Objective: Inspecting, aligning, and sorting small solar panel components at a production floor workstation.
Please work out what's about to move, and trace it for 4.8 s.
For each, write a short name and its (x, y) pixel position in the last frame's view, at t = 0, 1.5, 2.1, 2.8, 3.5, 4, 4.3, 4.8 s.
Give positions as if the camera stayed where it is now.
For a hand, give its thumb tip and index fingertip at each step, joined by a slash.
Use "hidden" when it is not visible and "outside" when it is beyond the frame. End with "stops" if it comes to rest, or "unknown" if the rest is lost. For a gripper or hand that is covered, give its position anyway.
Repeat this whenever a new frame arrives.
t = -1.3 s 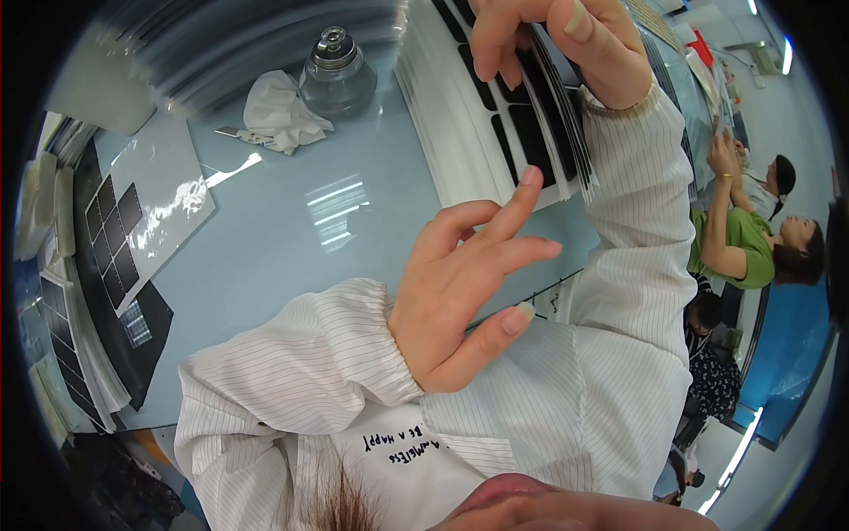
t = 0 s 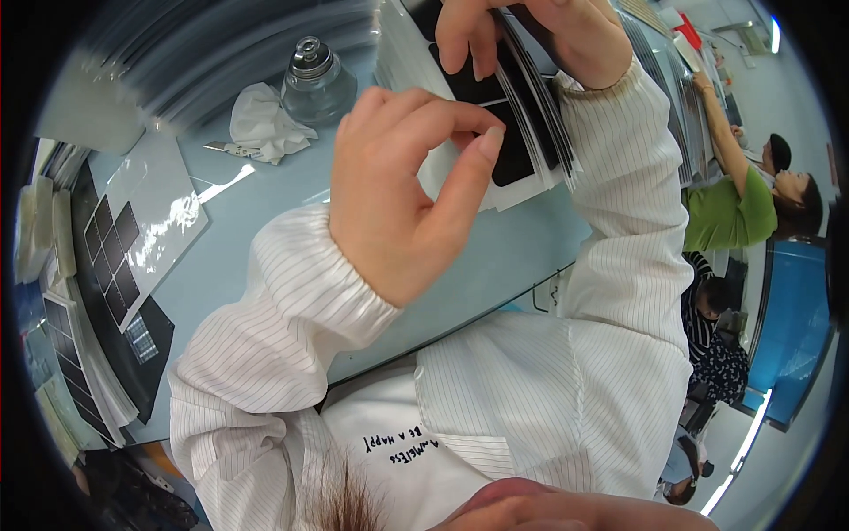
batch of white sheets with black panel grid: (541, 86) (558, 34) (490, 0) (272, 108) (187, 304) (193, 300) (201, 301) (165, 287)
left hand: (486, 153)/(478, 132) outside outside unknown
right hand: (591, 9)/(468, 54) outside (497, 96)/(424, 53) (582, 140)/(520, 104) (314, 275)/(296, 227) (315, 257)/(307, 197) (332, 248)/(326, 179) (292, 206)/(284, 144)

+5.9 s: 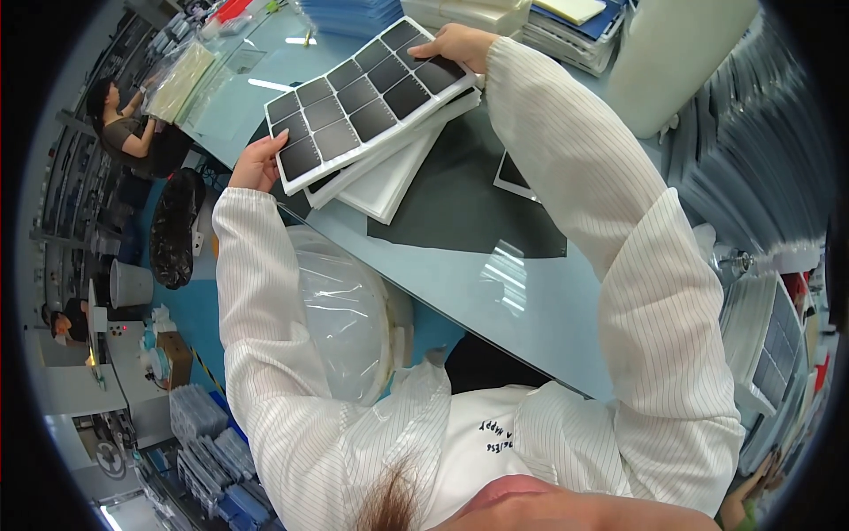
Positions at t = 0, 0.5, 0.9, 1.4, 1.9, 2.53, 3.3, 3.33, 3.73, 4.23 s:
left hand: (283, 131)/(292, 134) (289, 139)/(288, 161) (322, 190)/(292, 202) (325, 198)/(295, 194) (298, 181)/(286, 183) (535, 297)/(523, 292) (542, 306)/(527, 301) (543, 310)/(528, 303) (529, 328)/(516, 307) (499, 337)/(484, 316)
right hand: (404, 52)/(417, 60) (410, 54)/(430, 51) (457, 125)/(455, 73) (458, 115)/(466, 87) (489, 246)/(495, 227) (569, 353)/(573, 351) (587, 349)/(591, 350) (589, 350)/(593, 351) (601, 403)/(600, 396) (783, 435)/(786, 422)

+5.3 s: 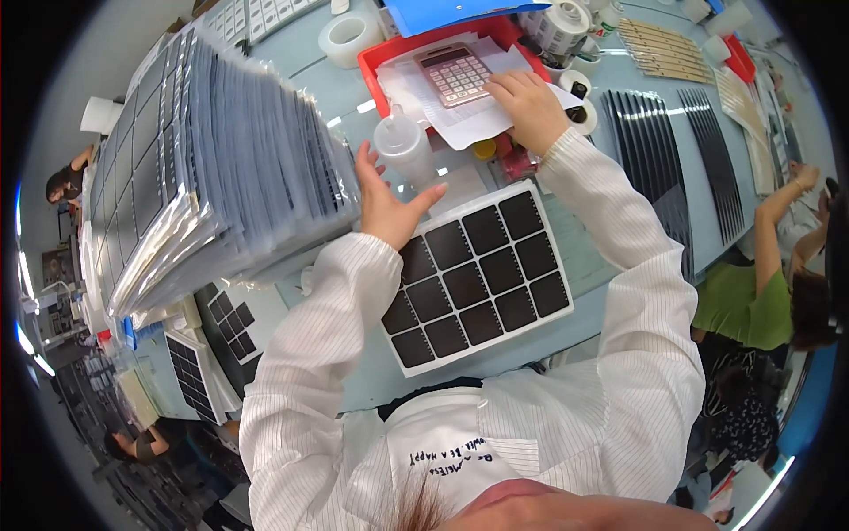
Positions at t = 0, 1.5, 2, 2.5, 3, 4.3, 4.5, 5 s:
pink calculator: (455, 74) (455, 74) (455, 74) (455, 74) (450, 70) (572, 214) stops
white printed paper sheets: (480, 106) (498, 103) (499, 99) (477, 82) (513, 85) (476, 37) (474, 18) (463, 20)
curled glossy white film sheet: (398, 86) (398, 86) (398, 86) (398, 86) (398, 86) (398, 86) (478, 77) (467, 82)
left hand: (442, 190)/(364, 145) (459, 253)/(463, 236) (454, 128)/(450, 112) (447, 130)/(444, 121) (449, 143)/(446, 126) (403, 73)/(424, 63) (395, 74)/(415, 59) (386, 79)/(412, 60)
right hand: (510, 117)/(488, 90) (506, 172)/(464, 114) (509, 168)/(508, 171) (501, 44)/(493, 40) (437, 97)/(470, 51) (552, 179)/(561, 148) (504, 90)/(510, 67) (484, 67)/(500, 46)

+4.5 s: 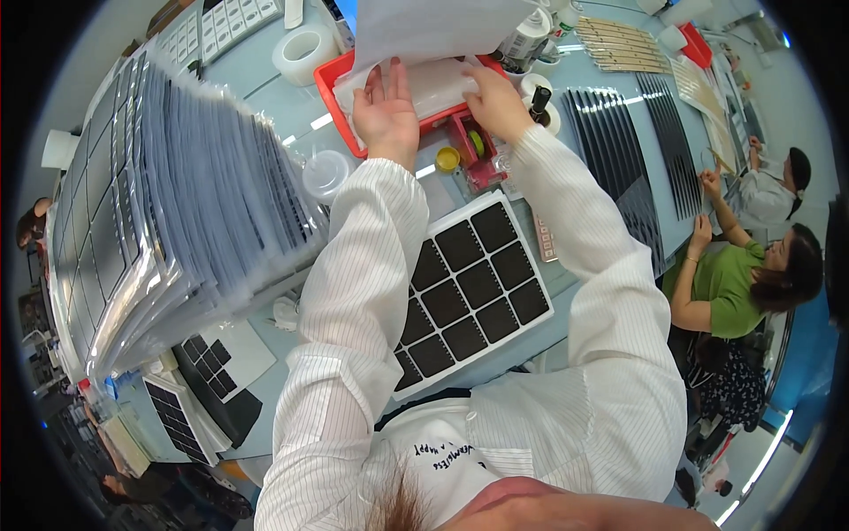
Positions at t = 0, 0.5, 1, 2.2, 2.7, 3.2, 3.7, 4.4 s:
white printed paper sheets: (431, 27) (420, 29) (384, 30) (390, 69) (390, 69) (437, 85) (393, 32) (377, 17)
curled glossy white film sheet: (435, 88) (423, 93) (440, 72) (537, 33) (620, 92) (639, 169) (532, 144) (405, 100)
left hand: (351, 90)/(371, 73) (342, 97)/(368, 75) (338, 97)/(360, 74) (420, 108)/(415, 106) (434, 121)/(418, 118) (410, 89)/(436, 105) (380, 33)/(392, 23) (273, 10)/outside
right hand: (463, 99)/(468, 75) (440, 75)/(455, 53) (459, 29)/(454, 14) (666, 24)/(671, 3) (756, 161)/(758, 133) (758, 199)/(760, 182) (620, 86)/(618, 83) (438, 97)/(430, 82)

